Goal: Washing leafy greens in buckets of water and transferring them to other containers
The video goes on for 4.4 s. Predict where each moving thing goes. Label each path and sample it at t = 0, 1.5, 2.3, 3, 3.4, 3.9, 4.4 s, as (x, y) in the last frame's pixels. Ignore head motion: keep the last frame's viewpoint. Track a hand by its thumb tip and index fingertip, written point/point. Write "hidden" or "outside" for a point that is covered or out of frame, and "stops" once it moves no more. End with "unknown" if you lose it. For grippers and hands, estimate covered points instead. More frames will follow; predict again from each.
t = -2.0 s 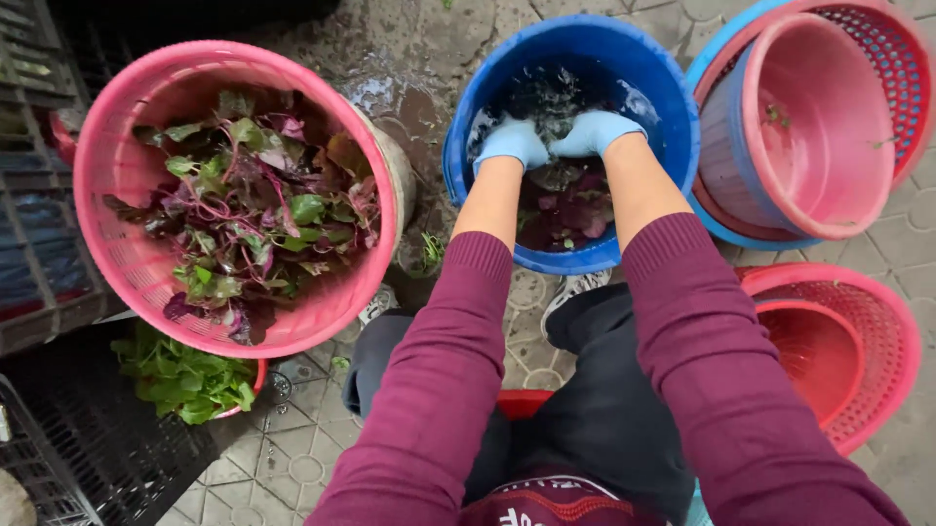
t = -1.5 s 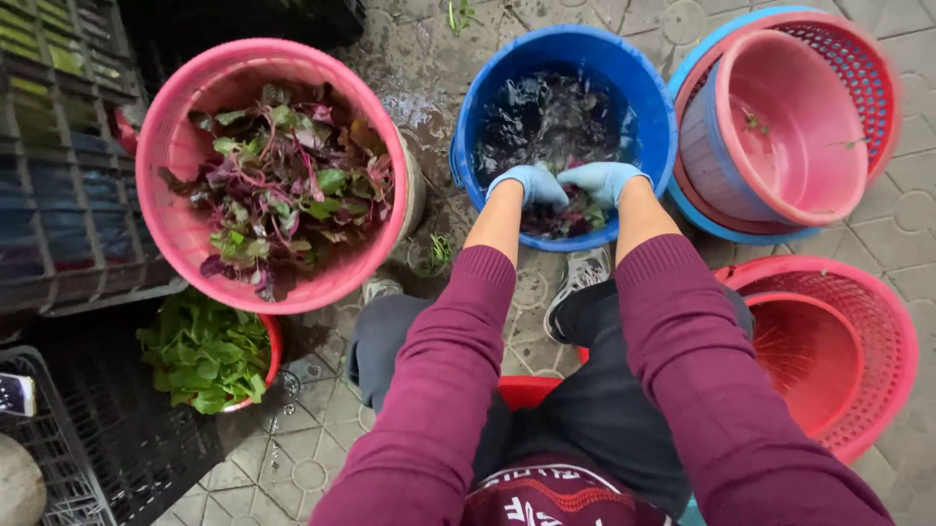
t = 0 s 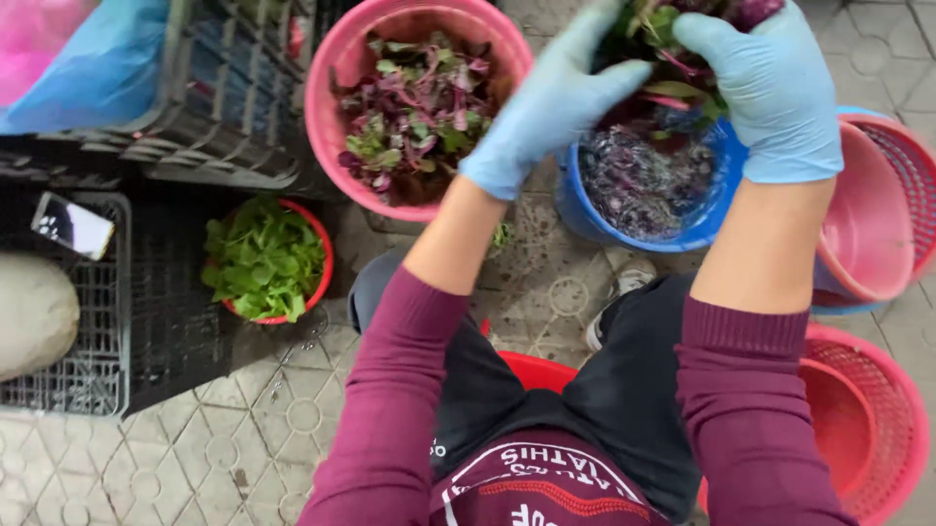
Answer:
bunch of purple leafy greens: (680, 51) (420, 123) hidden hidden hidden hidden hidden
bunch of purple leafy greens: hidden (648, 181) (648, 181) (648, 181) (648, 181) (648, 181) (629, 213)
left hand: (635, 75)/outside (379, 107)/(364, 68) (420, 119)/(412, 91) (497, 164)/(483, 137) (491, 152)/(481, 119) (486, 139)/(474, 103) (483, 150)/(475, 120)
right hand: (686, 30)/outside (461, 126)/(431, 94) (791, 285)/(811, 271) (742, 354)/(783, 356) (635, 149)/(650, 115) (580, 221)/(590, 185) (643, 257)/(652, 243)

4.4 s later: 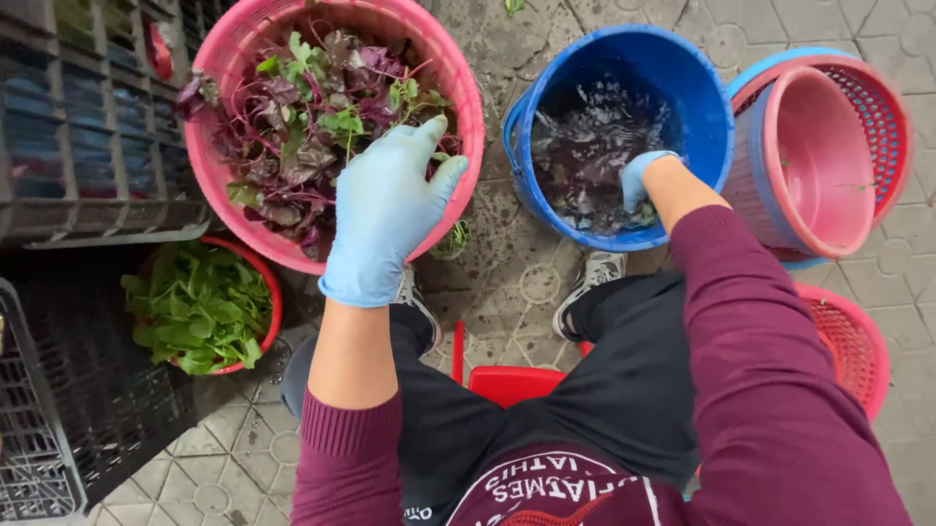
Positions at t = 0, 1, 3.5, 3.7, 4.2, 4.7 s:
bunch of purple leafy greens: (614, 183) (466, 73) hidden hidden hidden hidden
left hand: (458, 164)/(441, 123) (245, 141)/(213, 117) (129, 384)/(103, 372) (245, 228)/(206, 187) (422, 93)/(403, 47) (411, 81)/(392, 42)
right hand: (633, 227)/(639, 208) (524, 87)/(455, 11) (548, 88)/(553, 58) (580, 47)/(593, 10) (577, 6)/outside (584, 11)/outside

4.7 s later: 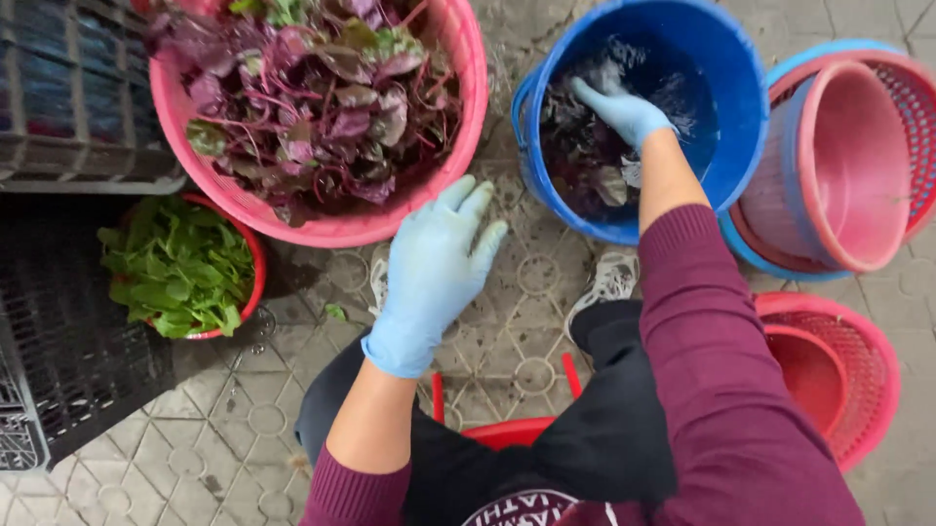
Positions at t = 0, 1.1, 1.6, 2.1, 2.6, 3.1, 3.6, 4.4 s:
bunch of purple leafy greens: (592, 153) (681, 104) (374, 88) (305, 91) (299, 100) hidden hidden hidden
left hand: (499, 231)/(485, 188) (346, 241)/(324, 205) (228, 246)/(209, 217) (237, 235)/(222, 206) (275, 213)/(247, 188) (329, 215)/(270, 169) (451, 262)/(437, 216) (460, 258)/(451, 215)
right hand: (643, 108)/(610, 76) (700, 93)/(651, 26) (389, 97)/(365, 30) (309, 97)/(266, 63) (277, 69)/(273, 40) (499, 50)/(529, 60) (556, 167)/(555, 131) (577, 232)/(590, 230)

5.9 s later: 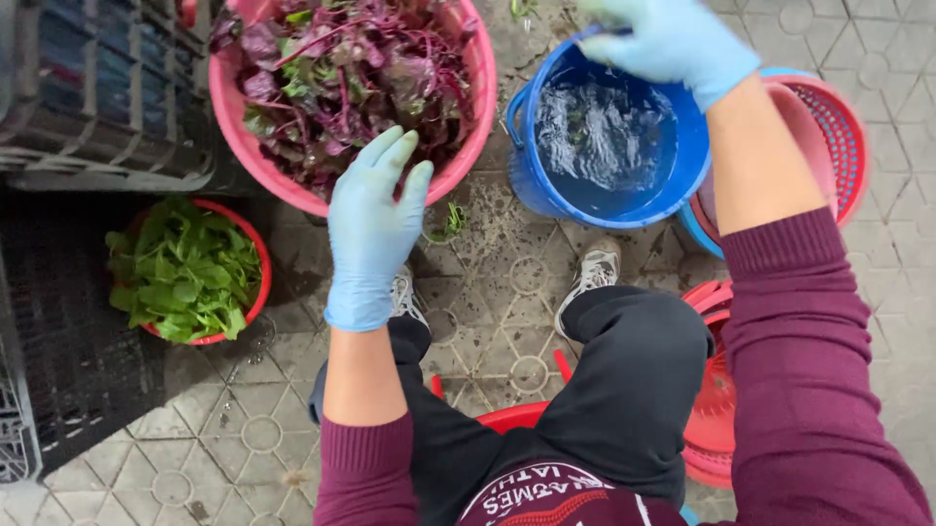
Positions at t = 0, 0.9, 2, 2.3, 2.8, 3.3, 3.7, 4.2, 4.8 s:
heap of purple and green leaves: (351, 85) (351, 85) (351, 85) (351, 85) (351, 85) (351, 85) (351, 85) (351, 85) (379, 130)
left hand: (424, 171)/(411, 136) (432, 159)/(422, 132) (365, 146)/(354, 118) (365, 138)/(355, 109) (346, 119)/(275, 57) (377, 165)/(375, 127) (400, 180)/(398, 138) (309, 110)/(263, 85) (347, 135)/(321, 100)

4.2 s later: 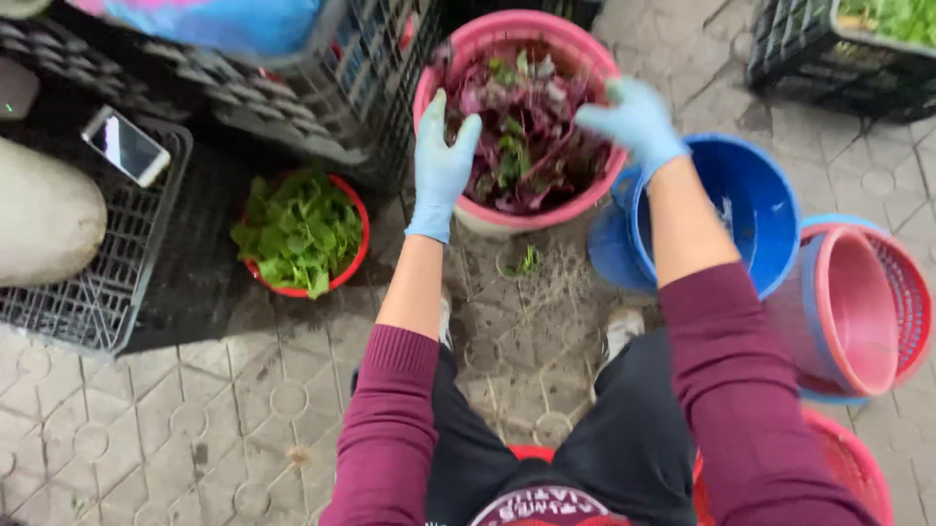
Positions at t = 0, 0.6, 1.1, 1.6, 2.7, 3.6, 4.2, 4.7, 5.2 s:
heap of purple and green leaves: (519, 124) (519, 155) (541, 115) (524, 139) (519, 146) (525, 133) (545, 121) stops
left hand: (477, 123)/(446, 97) (487, 154)/(476, 124) (487, 141)/(474, 109) (507, 170)/(480, 137) (489, 146)/(464, 110) (501, 156)/(494, 128) (548, 132)/(557, 107) (675, 294)/(691, 280) (572, 329)/(580, 301)
right hand: (588, 118)/(603, 85) (542, 168)/(551, 135) (588, 110)/(589, 42) (584, 143)/(580, 88) (575, 176)/(568, 135) (583, 128)/(573, 104) (781, 437)/(800, 424) (685, 471)/(715, 470) (772, 362)/(820, 356)

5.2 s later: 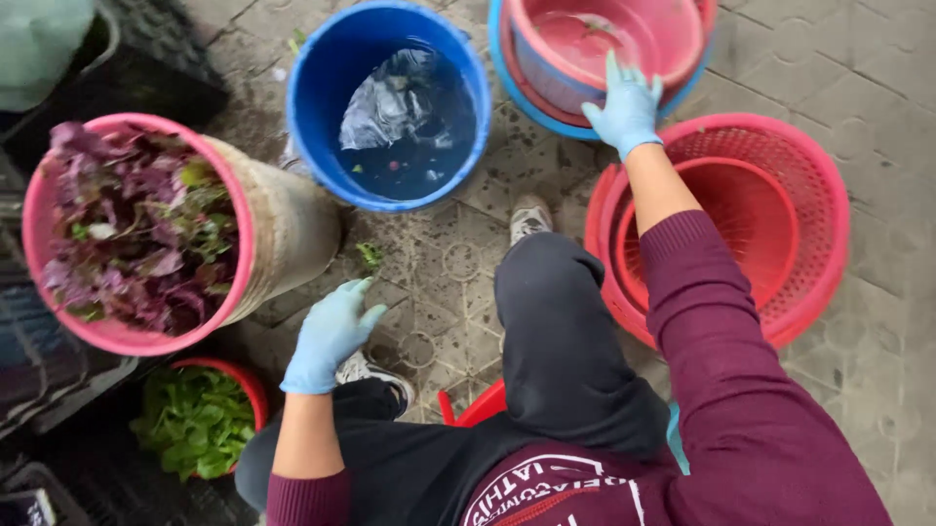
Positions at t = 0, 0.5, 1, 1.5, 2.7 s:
translucent blue colander: (563, 80) (606, 54) (693, 94) (597, 43) (343, 22)
small pink plastic basket: (607, 32) (667, 12) (813, 161) (793, 186) (626, 190)
left hand: (378, 312)/(369, 281) (382, 272)/(371, 235) (711, 209)/(720, 189) (549, 96)/(556, 103) (371, 185)/(348, 171)
right hand: (592, 106)/(617, 55) (631, 63)/(646, 66) (780, 161)/(763, 178) (823, 230)/(858, 240) (462, 85)/(467, 78)

